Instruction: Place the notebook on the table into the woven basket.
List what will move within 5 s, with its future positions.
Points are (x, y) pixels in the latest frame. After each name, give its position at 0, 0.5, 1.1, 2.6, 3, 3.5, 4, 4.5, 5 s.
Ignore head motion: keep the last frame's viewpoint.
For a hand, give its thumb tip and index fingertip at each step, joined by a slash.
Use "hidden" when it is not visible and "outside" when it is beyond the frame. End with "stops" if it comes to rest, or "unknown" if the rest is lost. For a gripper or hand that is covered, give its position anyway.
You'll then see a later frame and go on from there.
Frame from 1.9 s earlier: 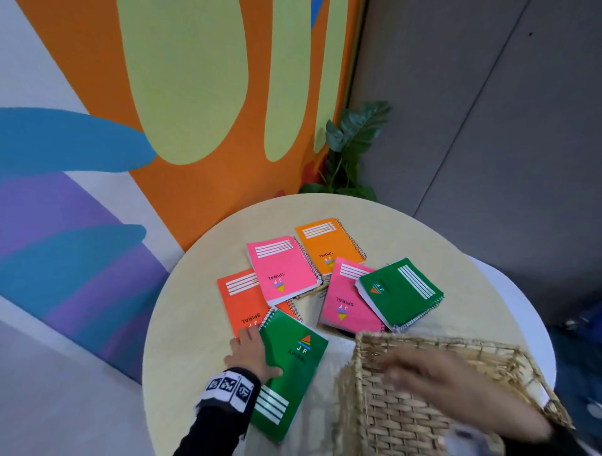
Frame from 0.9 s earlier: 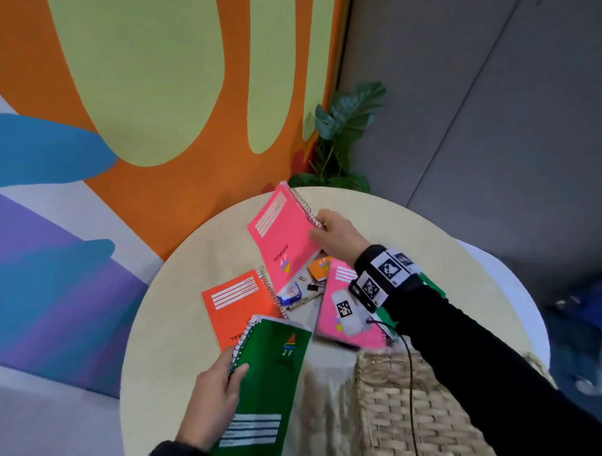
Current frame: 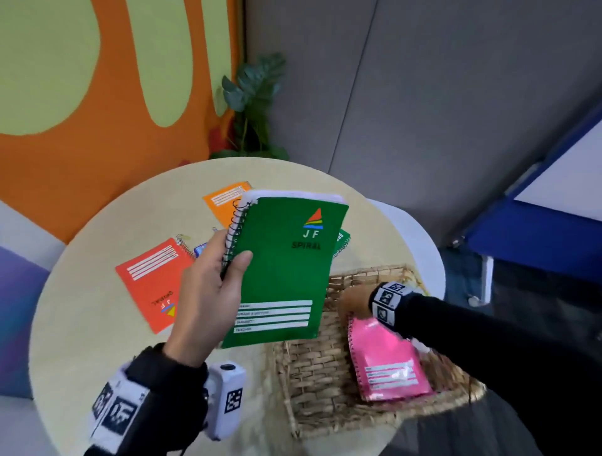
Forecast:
green spiral notebook: (280, 271) (322, 278) (377, 357) hidden (344, 365) stops
pink spiral notebook: (386, 357) (364, 294) (364, 294) (364, 294) (364, 294) hidden hidden hidden hidden
light orange spiral notebook: (227, 201) (227, 201) (227, 201) (229, 199) (255, 120) (387, 336) (383, 363) (395, 384) hidden
red-orange spiral notebook: (156, 281) (156, 281) (164, 277) (187, 234) (178, 242) (172, 264) (206, 285) (393, 295) (387, 351)
left hand: (248, 253)/(256, 234) (296, 258)/(296, 238) (192, 310)/(187, 302) (154, 247)/(169, 234) (156, 233)/(160, 224) (135, 255)/(139, 242) (161, 267)/(170, 253) (352, 261)/(359, 254) (269, 266)/(273, 257)
right hand: (357, 316)/(344, 315) (349, 270)/(342, 250) (389, 340)/(391, 334) (255, 207)/(259, 207) (310, 133)/(299, 126) (360, 283)/(346, 294) (357, 314)/(319, 305) (411, 280)/(393, 275) (401, 344)/(409, 347)

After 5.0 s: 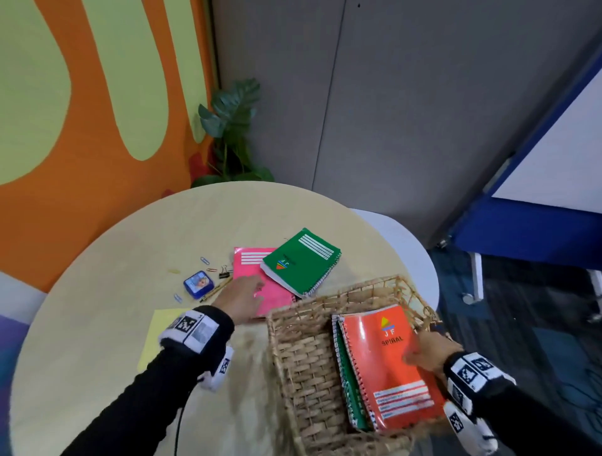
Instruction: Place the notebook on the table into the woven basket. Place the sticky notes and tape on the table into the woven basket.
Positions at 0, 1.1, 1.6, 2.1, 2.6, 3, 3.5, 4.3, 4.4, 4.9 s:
red-orange spiral notebook: (390, 367) (377, 359) (377, 359) (377, 359) hidden hidden hidden hidden hidden hidden
green spiral notebook: (301, 261) (303, 243) (354, 223) (413, 363) (389, 379) (394, 328) stops
pink spiral notebook: (259, 279) (258, 277) (245, 262) (268, 240) (290, 305) (369, 316) (388, 367) (378, 361) stops
yellow sticky note pad: (158, 336) (158, 336) (158, 336) (158, 336) (158, 336) (158, 336) (158, 336) (170, 321) (170, 320) (165, 331)
small blue tape dispenser: (198, 284) (198, 284) (198, 284) (198, 284) (198, 284) (198, 284) (198, 284) (198, 284) (197, 284) (191, 274)
left hand: (263, 294)/(265, 284) (284, 299)/(298, 296) (275, 273)/(279, 277) (246, 220)/(255, 210) (253, 263)/(258, 257) (333, 280)/(330, 265) (199, 360)/(201, 352) (188, 341)/(146, 329) (192, 340)/(149, 330) (159, 328)/(153, 325)
right hand: (404, 358)/(412, 360) (315, 257)/(311, 256) (385, 226)/(374, 207) (374, 322)/(378, 327) (363, 351)/(326, 313) (388, 316)/(373, 289) (400, 353)/(405, 363) (212, 269)/(217, 262) (199, 272)/(205, 264) (186, 277)/(192, 265)

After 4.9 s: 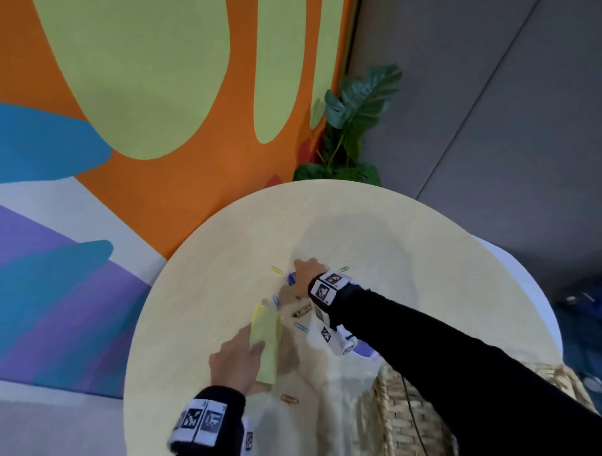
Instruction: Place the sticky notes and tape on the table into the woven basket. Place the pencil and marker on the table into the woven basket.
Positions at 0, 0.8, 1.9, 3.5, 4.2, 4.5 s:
yellow sticky note pad: (265, 342) (389, 421) (398, 448) stops
small blue tape dispenser: (293, 279) hidden (435, 434) stops
wooden pencil: (302, 311) (302, 311) (302, 311) (370, 372) hidden hidden
left hand: (260, 337)/(254, 328) (389, 429)/(376, 355) (384, 363)/(377, 353) (378, 382)/(372, 366) (476, 449)/(467, 451) (442, 435)/outside
right hand: (293, 286)/(299, 273) (443, 448)/(420, 404) (450, 366)/(442, 353) (407, 438)/(410, 437) (508, 441)/outside outside

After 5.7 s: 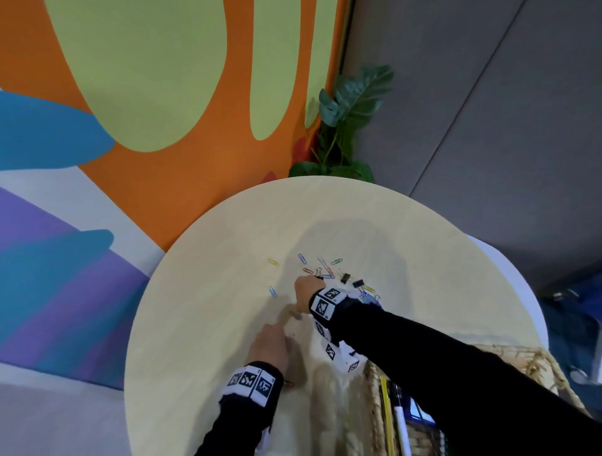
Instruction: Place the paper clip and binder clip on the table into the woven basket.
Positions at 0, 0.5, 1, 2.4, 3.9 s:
pale pink paper clip: hidden (279, 340) (306, 352) hidden hidden
left hand: (289, 335)/(282, 337) (280, 336)/(280, 343) (307, 355)/(310, 351) (452, 434)/(450, 437) (281, 376)/(291, 376)
right hand: (301, 299)/(306, 300) (299, 310)/(299, 303) (399, 342)/(387, 341) (501, 429)/(494, 429) (281, 289)/(284, 289)

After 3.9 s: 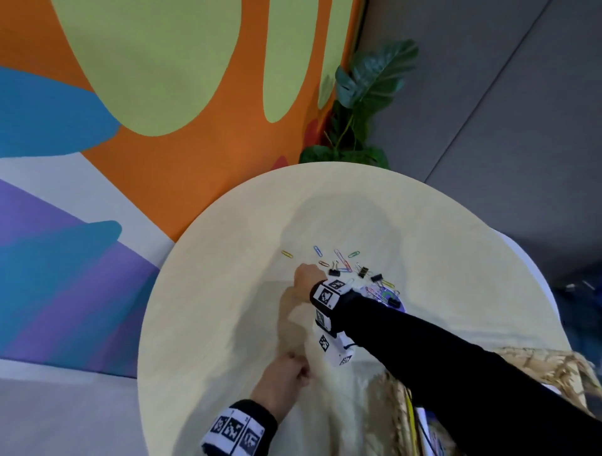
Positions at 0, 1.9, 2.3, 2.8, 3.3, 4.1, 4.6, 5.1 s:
black binder clip: (334, 273) (334, 273) (334, 272) (335, 272) (334, 265) (459, 419) hidden hidden
black binder clip: (363, 272) (363, 272) (363, 272) (374, 273) (387, 275) hidden hidden hidden
left hand: (300, 376)/(309, 376) (474, 446)/(484, 452) (379, 296)/(377, 295) (344, 272)/(329, 266) (344, 267)/(334, 270) (465, 434)/(457, 423) (460, 439)/(458, 430) (490, 406)/(469, 400)
right hand: (298, 285)/(300, 284) (546, 451)/(533, 438) (471, 301)/(463, 300) (351, 263)/(359, 266) (403, 269)/(398, 268) (446, 442)/(442, 430) (535, 429)/(530, 416) (530, 406)/(521, 402)

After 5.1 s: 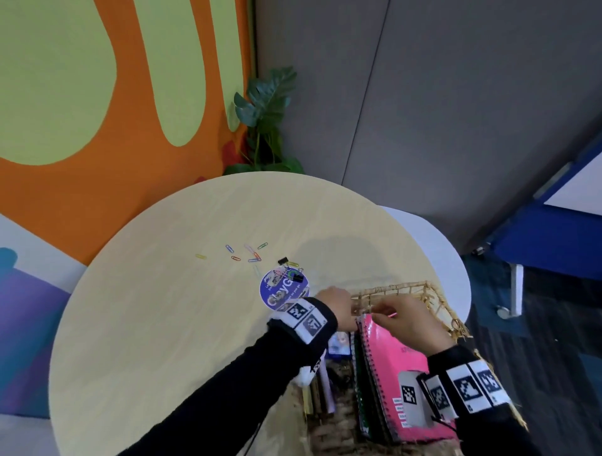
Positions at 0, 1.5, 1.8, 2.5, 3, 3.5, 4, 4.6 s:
black binder clip: (298, 278) (303, 252) (343, 327) hidden hidden hidden hidden hidden
left hand: (351, 327)/(337, 327) (279, 257)/(282, 259) (286, 260)/(278, 259) (311, 307)/(315, 308) (351, 361)/(347, 364) (314, 291)/(316, 291) (202, 264)/(205, 258) (202, 254)/(201, 253)
right hand: (372, 315)/(370, 316) (304, 253)/(303, 247) (345, 325)/(343, 320) (341, 371)/(340, 361) (391, 366)/(392, 348) (359, 304)/(360, 304) (237, 236)/(237, 241) (229, 242)/(233, 246)

